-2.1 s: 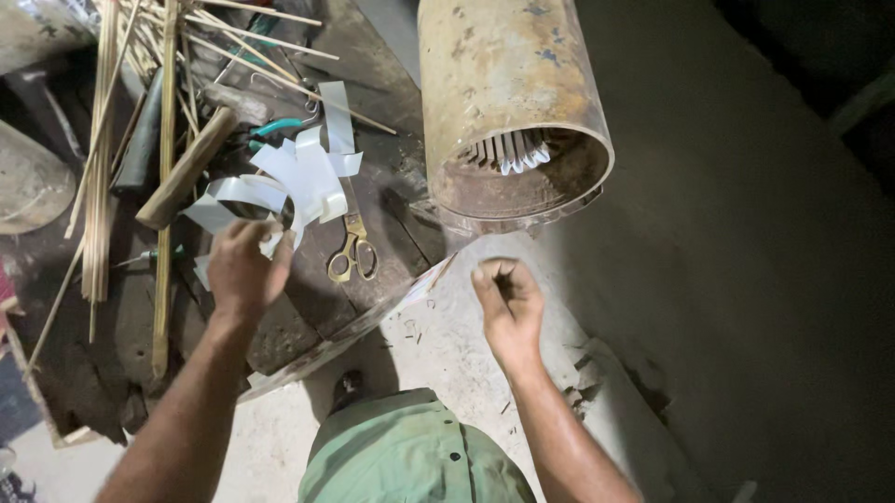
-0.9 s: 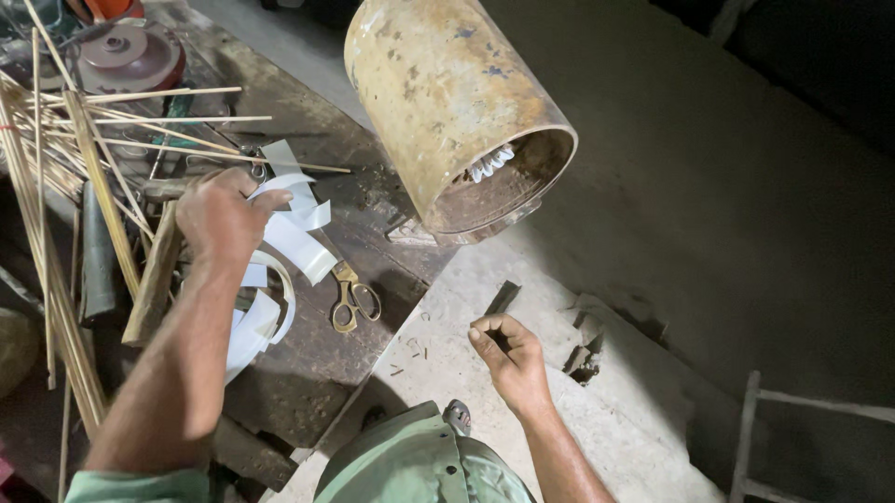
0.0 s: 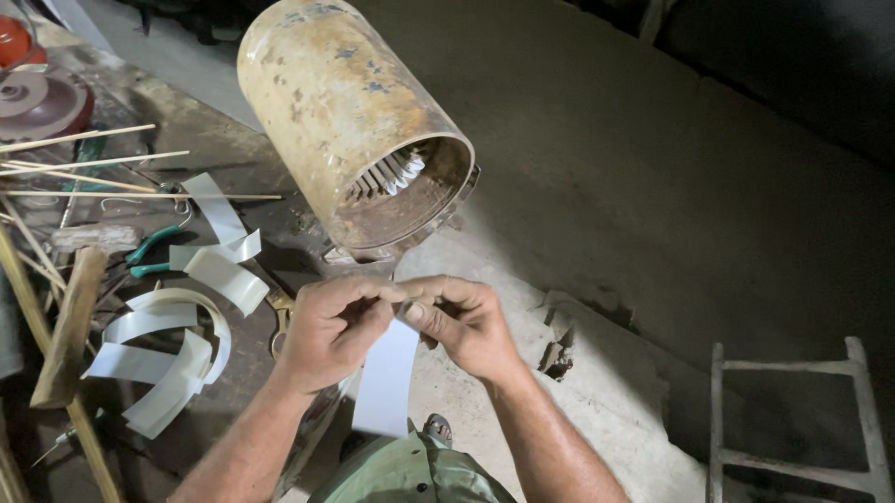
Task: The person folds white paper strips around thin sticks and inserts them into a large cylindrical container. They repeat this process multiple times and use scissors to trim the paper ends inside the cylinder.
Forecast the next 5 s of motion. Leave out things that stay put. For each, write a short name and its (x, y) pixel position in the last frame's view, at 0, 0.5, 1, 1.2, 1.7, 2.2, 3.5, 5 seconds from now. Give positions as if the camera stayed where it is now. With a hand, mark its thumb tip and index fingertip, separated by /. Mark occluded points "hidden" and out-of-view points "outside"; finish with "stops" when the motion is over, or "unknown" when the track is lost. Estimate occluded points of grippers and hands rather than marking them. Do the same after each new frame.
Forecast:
white paper strip: (387, 366) (397, 371) (395, 389) (401, 404) (362, 412) (389, 368) (394, 376) (395, 405)
left hand: (388, 301)/(396, 290) (400, 317)/(401, 290) (404, 333)/(398, 322) (403, 324)/(395, 323) (389, 334)/(398, 338) (394, 352)/(385, 351) (388, 316)/(395, 305) (398, 327)/(393, 326)
right hand: (411, 310)/(401, 296) (419, 313)/(416, 296) (416, 328)/(414, 324) (413, 323)/(415, 321) (408, 345)/(395, 322) (406, 352)/(403, 343) (420, 319)/(411, 308) (413, 334)/(421, 325)

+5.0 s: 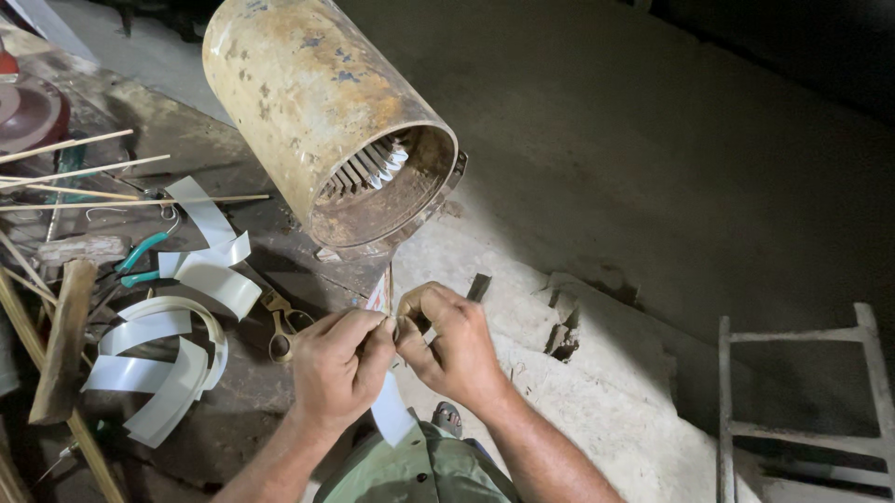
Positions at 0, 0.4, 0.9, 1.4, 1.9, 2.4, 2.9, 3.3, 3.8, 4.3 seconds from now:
white paper strip: (390, 405) (374, 387) (381, 357) (385, 323) (372, 309) (345, 307) (375, 190) (373, 188) (373, 184) (372, 180)
left hand: (387, 325)/(383, 323) (372, 324)/(375, 323) (378, 360)/(373, 354) (378, 322)/(363, 335) (361, 316)/(355, 303) (338, 293)/(341, 283) (370, 326)/(370, 308) (356, 353)/(358, 337) (343, 368)/(344, 357) (348, 378)/(350, 368)
right hand: (406, 330)/(412, 320) (413, 312)/(403, 297) (388, 350)/(383, 340) (398, 318)/(399, 312) (378, 315)/(375, 310) (349, 325)/(350, 288) (380, 200)/(392, 176) (387, 212)/(383, 187) (373, 207)/(376, 169) (369, 211)/(374, 206)

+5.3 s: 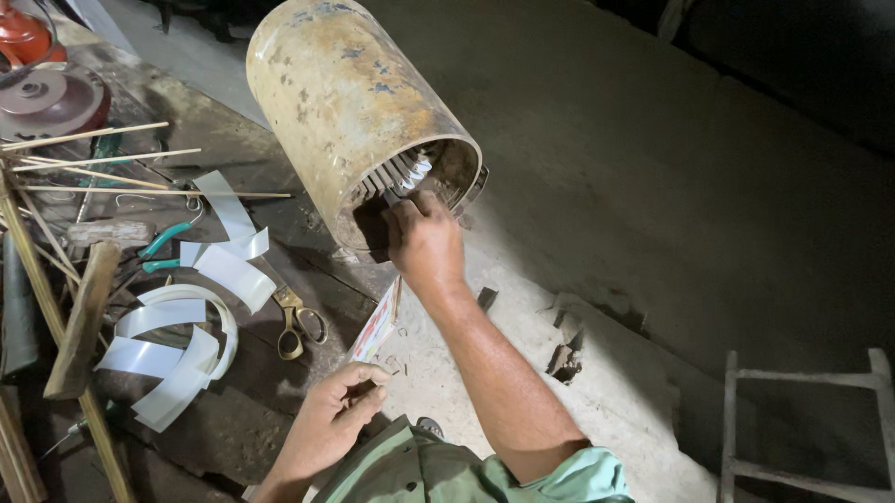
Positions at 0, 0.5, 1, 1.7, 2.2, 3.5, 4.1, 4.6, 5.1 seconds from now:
white paper strip: (159, 313) (159, 313) (159, 313) (159, 313) (191, 320) (318, 426) (387, 413) (419, 423) (422, 422)
left hand: (383, 394)/(387, 382) (373, 400)/(378, 386) (388, 394)/(394, 383) (336, 396)/(339, 387) (209, 303)/(204, 299) (294, 361)/(295, 348) (374, 352)/(373, 329) (404, 349)/(401, 341) (410, 338)/(404, 334)
right hand: (388, 212)/(392, 203) (406, 216)/(406, 200) (405, 216)/(404, 202) (403, 212)/(401, 198) (401, 285)/(409, 280) (314, 359)/(304, 350) (392, 345)/(388, 331) (424, 348)/(423, 340) (422, 355)/(432, 335)

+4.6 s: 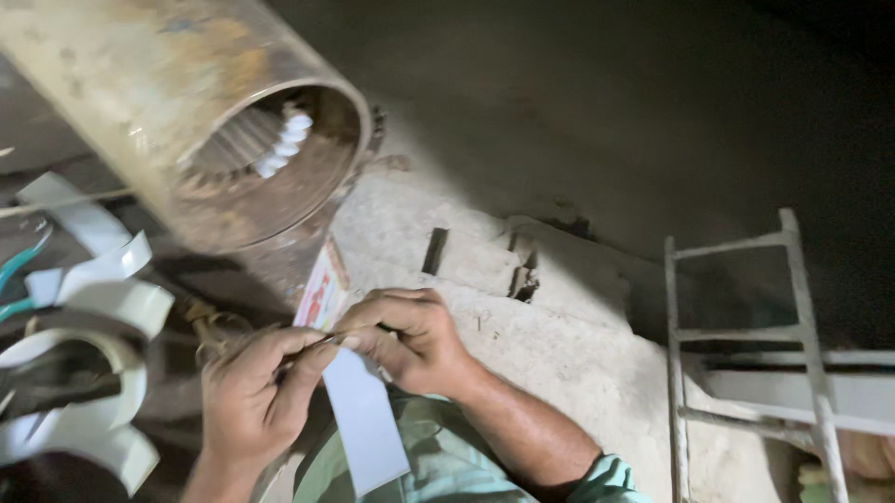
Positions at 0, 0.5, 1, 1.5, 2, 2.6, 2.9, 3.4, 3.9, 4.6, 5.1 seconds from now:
white paper strip: (364, 416) (377, 408) (335, 420) (329, 406) (292, 370) (367, 394) (366, 416) (363, 431) (365, 429) (344, 438) (305, 457)
left hand: (326, 345)/(320, 337) (333, 329)/(325, 325) (341, 343)/(347, 345) (343, 384)/(322, 387) (281, 374)/(276, 367) (322, 371)/(286, 319) (323, 354)/(328, 340) (341, 371)/(330, 348) (335, 369)/(327, 358) (314, 368)/(302, 364) (335, 369)/(329, 371)
right hand: (347, 339)/(345, 331) (350, 344)/(355, 320) (361, 343)/(338, 322) (339, 377)/(331, 367) (364, 313)/(362, 312) (351, 352)/(350, 303) (353, 356)/(336, 340) (357, 356)/(348, 342) (346, 356)/(343, 353) (357, 341)/(352, 330) (348, 375)/(334, 362)

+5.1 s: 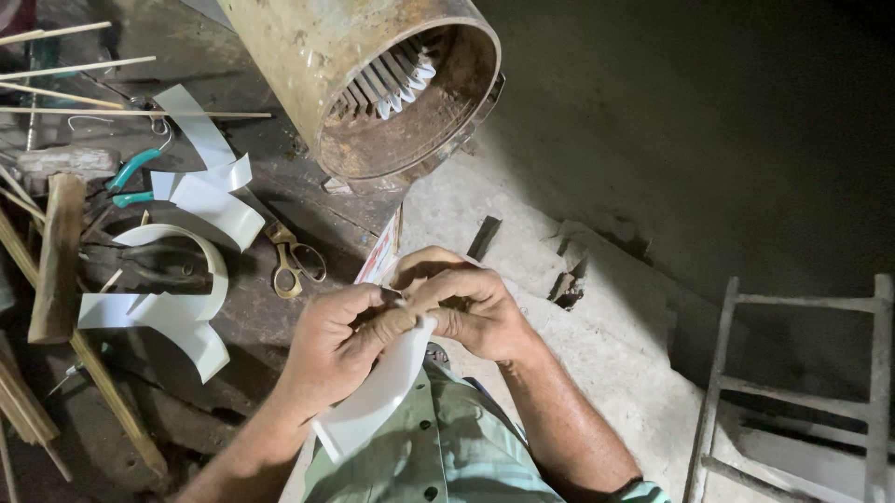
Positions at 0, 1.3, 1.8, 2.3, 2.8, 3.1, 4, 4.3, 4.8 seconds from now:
white paper strip: (378, 393) (399, 288) (356, 294) (396, 177) (384, 125) (387, 120) (383, 119) (388, 138) (382, 100)
left hand: (409, 319)/(401, 320) (383, 289)/(382, 277) (342, 278)/(344, 275) (325, 264)/(336, 247) (332, 302)/(343, 292) (339, 316)/(350, 306) (329, 334)/(340, 323) (328, 339)/(337, 329) (374, 332)/(380, 323)
right hand: (425, 327)/(414, 311) (404, 282)/(395, 274) (363, 320)/(365, 268) (395, 195)/(404, 185) (385, 131)/(390, 128) (386, 132)/(393, 121) (372, 155)/(391, 139) (391, 185)/(403, 165) (379, 136)/(373, 119)

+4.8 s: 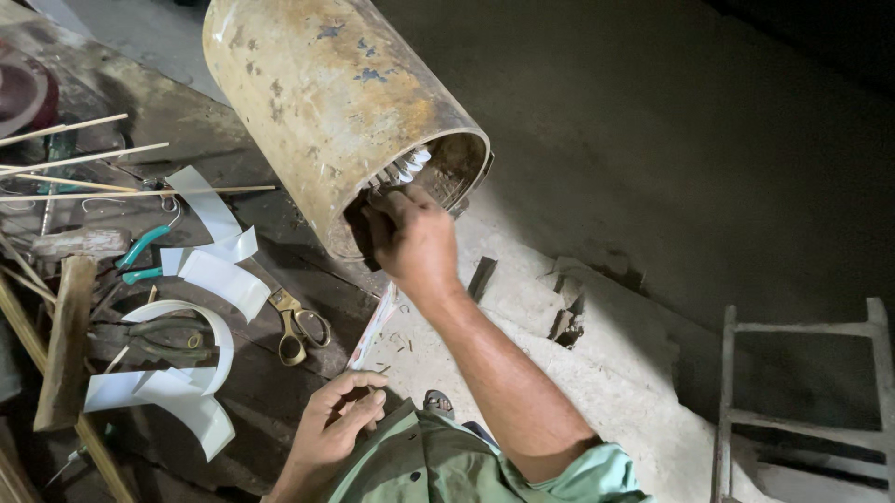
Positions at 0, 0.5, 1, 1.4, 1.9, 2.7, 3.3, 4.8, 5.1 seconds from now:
white paper strip: (218, 250) (218, 250) (218, 250) (218, 250) (223, 254) (380, 428) (418, 455) (361, 448) (399, 418)
left hand: (379, 397)/(384, 386) (377, 396)/(383, 389) (257, 377)/(249, 369) (225, 292)/(207, 288) (237, 248)/(216, 244) (358, 368)/(363, 348) (410, 391)/(402, 370) (396, 405)/(387, 402) (400, 406)/(393, 404)
right hand: (380, 215)/(374, 201) (382, 209)/(390, 202) (399, 229)/(415, 228) (371, 346)/(377, 342) (373, 389)/(381, 383) (384, 366)/(372, 343) (427, 385)/(421, 370) (406, 408)/(404, 401) (414, 400)/(408, 392)

